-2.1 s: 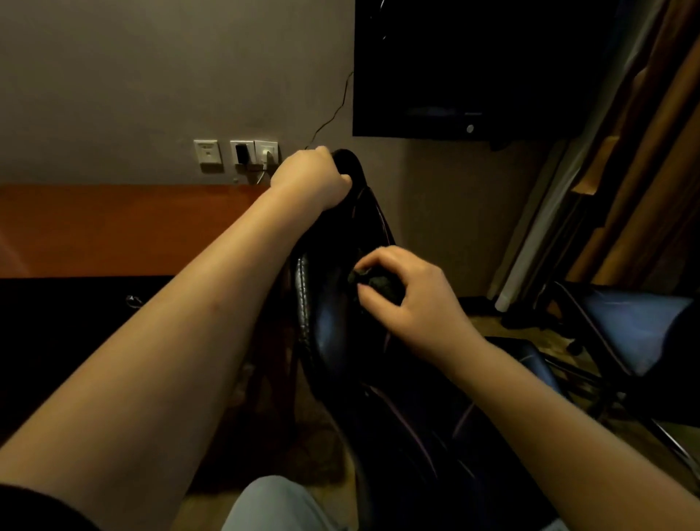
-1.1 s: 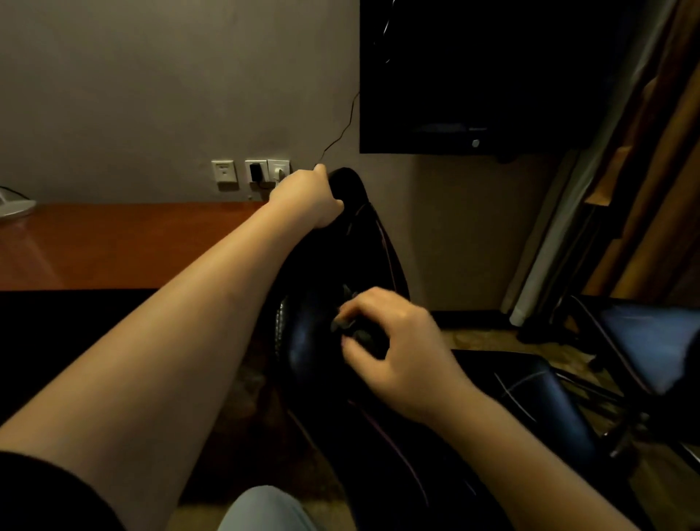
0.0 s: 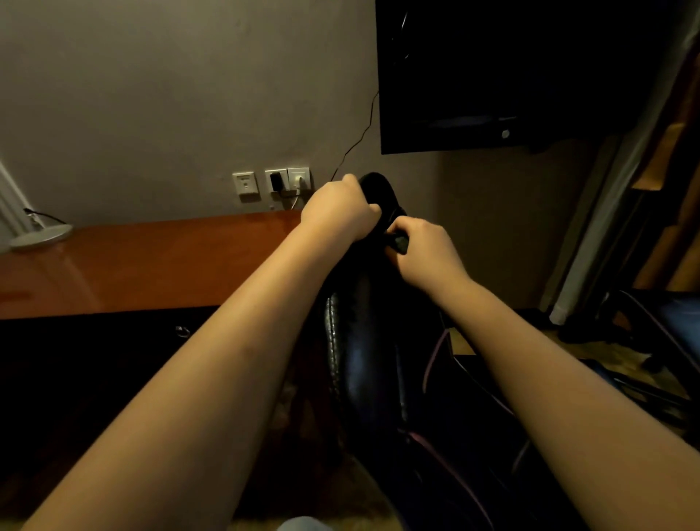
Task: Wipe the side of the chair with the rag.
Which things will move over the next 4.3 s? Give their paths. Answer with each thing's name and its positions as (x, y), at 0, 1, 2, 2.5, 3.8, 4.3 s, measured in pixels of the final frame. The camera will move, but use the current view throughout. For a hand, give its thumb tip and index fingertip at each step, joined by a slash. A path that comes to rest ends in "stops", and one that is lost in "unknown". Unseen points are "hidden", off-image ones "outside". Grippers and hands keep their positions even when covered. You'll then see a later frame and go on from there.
small dark green rag: (398, 241) (426, 413) (400, 251) (417, 357) (411, 292) (477, 440)
left hand: (368, 203)/(349, 189) (369, 207)/(347, 189) (367, 197)/(346, 179) (367, 204)/(346, 186) (364, 200)/(346, 190) (392, 226)/(383, 222)
right hand: (382, 245)/(382, 235) (408, 439)/(396, 416) (383, 256)/(381, 247) (398, 366)/(395, 355) (393, 294)/(391, 286) (443, 442)/(442, 434)

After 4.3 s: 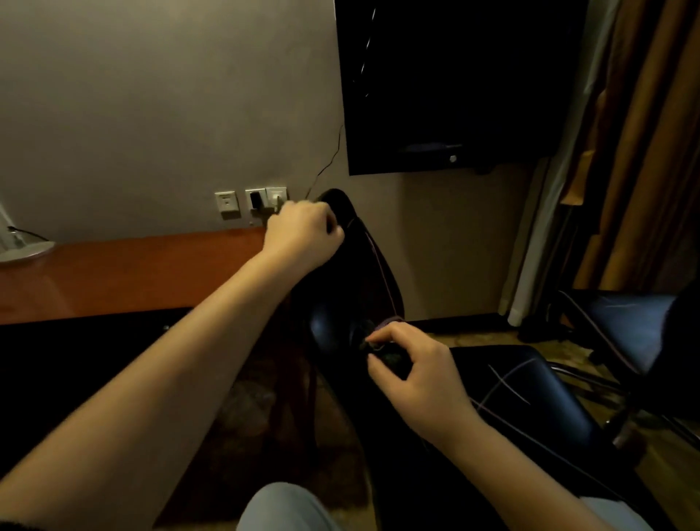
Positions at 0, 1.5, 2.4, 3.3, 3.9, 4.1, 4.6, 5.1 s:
small dark green rag: (386, 351) (371, 368) (376, 383) (393, 396) (394, 404) (388, 390) (383, 387) (372, 378)
left hand: (336, 221)/(332, 219) (323, 311)/(335, 313) (311, 325)/(323, 309) stops
right hand: (366, 355)/(363, 348) (350, 388)/(350, 350) (364, 399)/(354, 368) (379, 405)/(367, 378) (379, 414)/(369, 385) (375, 400)/(363, 370) (371, 396)/(360, 369) (361, 386)/(348, 362)

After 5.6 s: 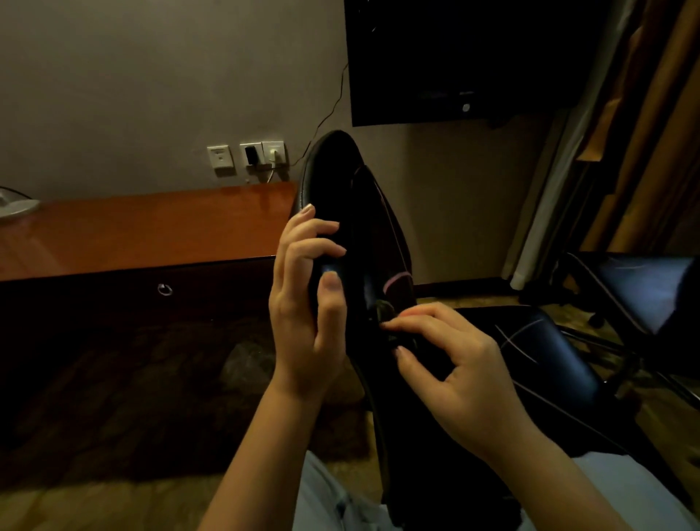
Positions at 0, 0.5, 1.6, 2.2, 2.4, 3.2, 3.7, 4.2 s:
small dark green rag: (402, 336) (396, 325) (394, 322) (396, 325) (417, 356) (424, 356) (434, 372) (420, 362)
right hand: (395, 346)/(380, 323) (386, 333)/(371, 310) (380, 328)/(370, 304) (384, 331)/(373, 308) (400, 363)/(393, 339) (403, 361)/(397, 342) (413, 376)/(408, 361) (401, 371)/(397, 352)

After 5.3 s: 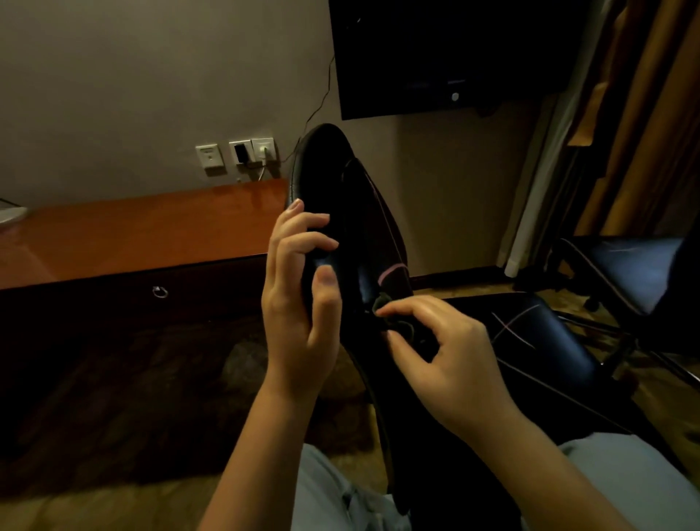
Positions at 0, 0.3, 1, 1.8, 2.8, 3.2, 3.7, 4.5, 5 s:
small dark green rag: (400, 324) (440, 370) (436, 360) (381, 282) (404, 329) (404, 334) (408, 331) (402, 332) (404, 295)
right hand: (385, 332)/(375, 312) (421, 375)/(417, 362) (416, 366)/(412, 348) (380, 286)/(369, 265) (398, 337)/(386, 316) (398, 331)/(386, 320) (403, 327)/(391, 313) (395, 335)/(385, 317) (398, 296)/(398, 274)

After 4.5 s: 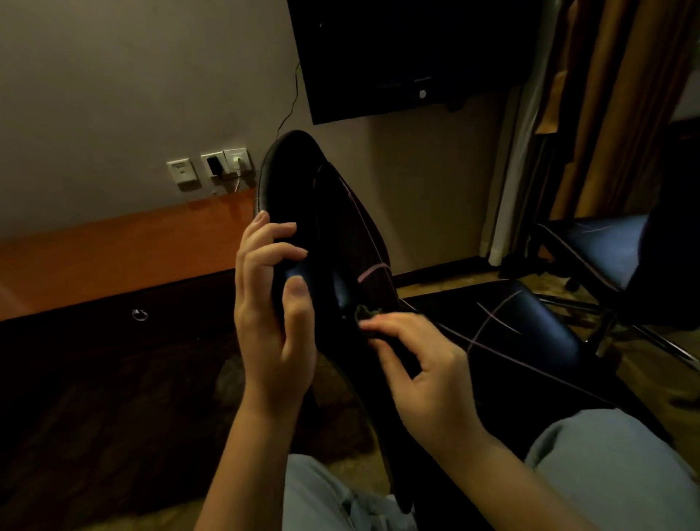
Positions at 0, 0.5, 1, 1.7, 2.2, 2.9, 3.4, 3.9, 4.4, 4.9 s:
small dark green rag: (381, 334) (381, 296) (410, 353) (431, 374) (420, 365) (420, 354) (385, 331) (381, 332) (413, 359) (438, 385)
left hand: (294, 268)/(303, 249) (294, 260)/(300, 239) (297, 266)/(303, 247) (292, 266)/(303, 247) (294, 269)/(303, 250) (293, 269)/(304, 251) (295, 269)/(303, 250) (293, 268)/(302, 251) (296, 268)/(305, 249) (309, 271)/(302, 250)
right hand: (374, 338)/(363, 320) (374, 298)/(373, 276) (397, 368)/(386, 341) (414, 380)/(409, 364) (405, 373)/(400, 357) (415, 359)/(404, 339) (384, 342)/(369, 322) (374, 338)/(363, 321) (400, 358)/(390, 343) (424, 388)/(418, 374)

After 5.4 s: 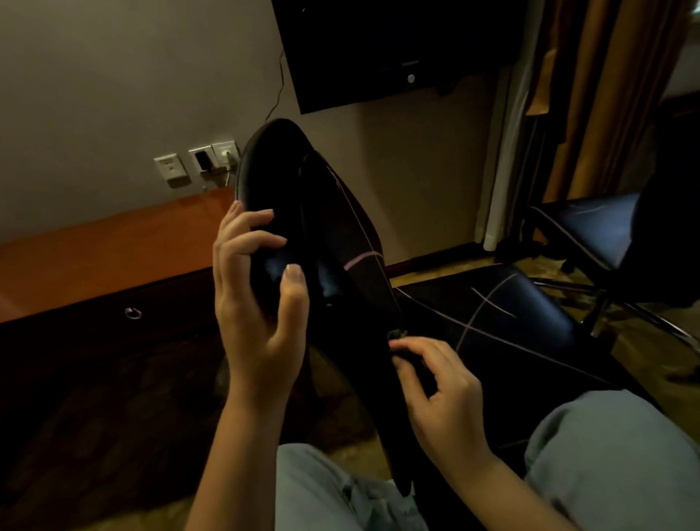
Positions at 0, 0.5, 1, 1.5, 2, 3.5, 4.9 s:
small dark green rag: (408, 355) (371, 324) (400, 329) (419, 342) (380, 314) (411, 355) (424, 375)
left hand: (288, 261)/(282, 239) (288, 261)/(281, 239) (288, 258)/(281, 236) (287, 261)/(280, 238) (325, 288)/(243, 248) (287, 263)/(280, 250) (287, 267)/(284, 254)
right hand: (397, 357)/(390, 342) (365, 330)/(355, 311) (392, 332)/(387, 313) (411, 343)/(405, 332) (372, 325)/(363, 300) (397, 357)/(392, 344) (412, 379)/(405, 366)

